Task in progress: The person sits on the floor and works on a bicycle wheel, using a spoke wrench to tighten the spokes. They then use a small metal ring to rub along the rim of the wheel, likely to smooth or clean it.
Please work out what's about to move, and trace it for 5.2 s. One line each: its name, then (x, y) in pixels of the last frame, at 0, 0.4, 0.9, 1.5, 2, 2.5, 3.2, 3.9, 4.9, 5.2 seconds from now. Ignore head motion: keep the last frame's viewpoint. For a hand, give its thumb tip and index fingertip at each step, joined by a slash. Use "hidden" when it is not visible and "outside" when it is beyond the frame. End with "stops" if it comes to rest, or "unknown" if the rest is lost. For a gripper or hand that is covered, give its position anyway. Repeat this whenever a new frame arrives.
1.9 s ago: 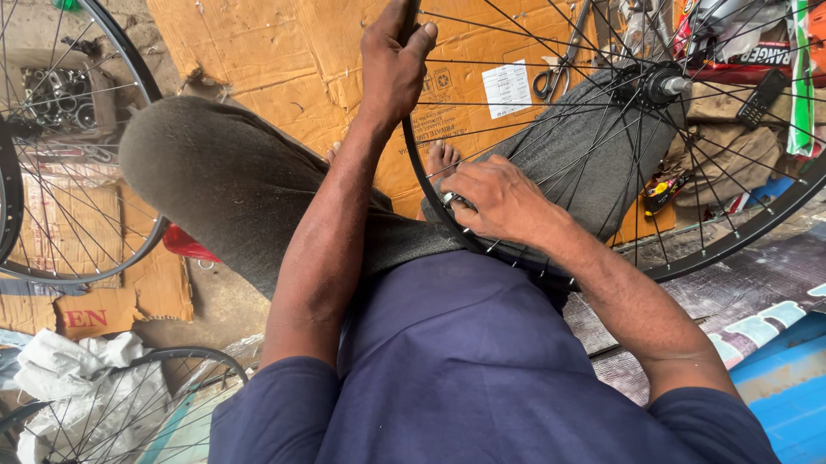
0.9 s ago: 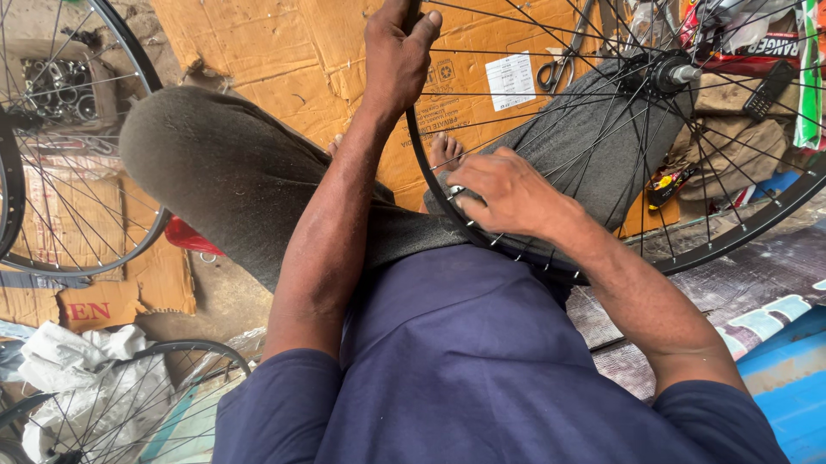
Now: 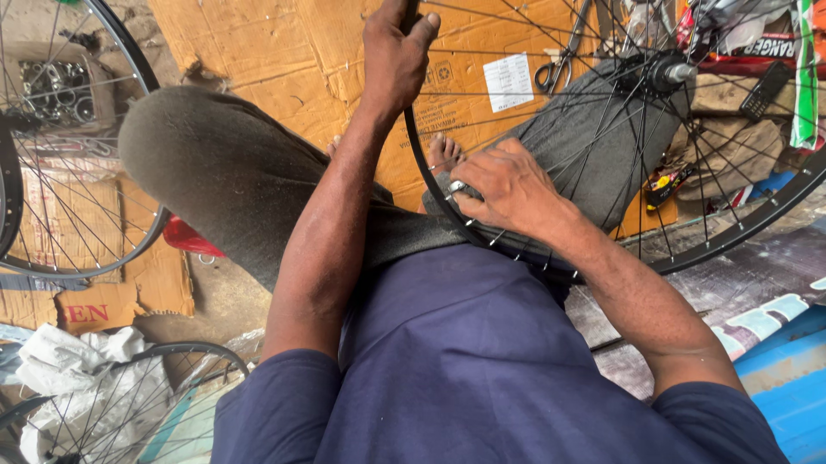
black spoked bicycle wheel: (652, 75) (647, 76) (644, 76) (642, 78) (647, 79) (651, 79) (643, 65) (642, 71) (644, 78) (637, 66)
ring-shaped metal spoke wrench: (458, 188) (458, 191) (461, 194) (449, 199) (468, 165) (446, 183) (454, 193) (452, 196) (452, 196) (450, 189)
left hand: (429, 15)/(425, 21) (426, 19)/outside (425, 21)/outside (426, 26)/outside (431, 30)/outside (450, 17)/(429, 14) (423, 17)/(424, 30) (421, 15)/outside (423, 6)/outside (415, 7)/(415, 10)
right hand: (460, 196)/(465, 185) (455, 198)/(460, 184) (470, 193)/(463, 186) (464, 191)/(456, 180) (477, 187)/(476, 177) (451, 184)/(440, 164) (474, 211)/(465, 193) (456, 202)/(454, 190) (449, 200)/(453, 174) (455, 204)/(445, 172)

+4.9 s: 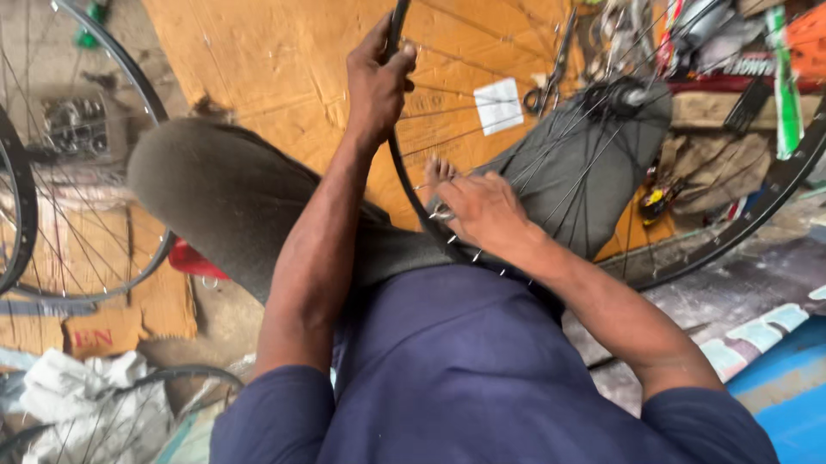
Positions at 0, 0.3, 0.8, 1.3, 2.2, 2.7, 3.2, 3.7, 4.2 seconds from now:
left hand: (407, 44)/(397, 13) (400, 45)/(400, 47) (405, 40)/(403, 59) (404, 43)/(403, 62) (414, 74)/(388, 42) (410, 41)/(402, 55) (407, 38)/(399, 58) (404, 36)/(403, 58) (408, 42)/(400, 61)
right hand: (439, 217)/(441, 193) (445, 220)/(434, 190) (443, 209)/(440, 198) (449, 226)/(440, 203) (452, 206)/(439, 193) (456, 209)/(447, 200) (459, 205)/(452, 199) (452, 209)/(448, 201) (455, 217)/(449, 206)

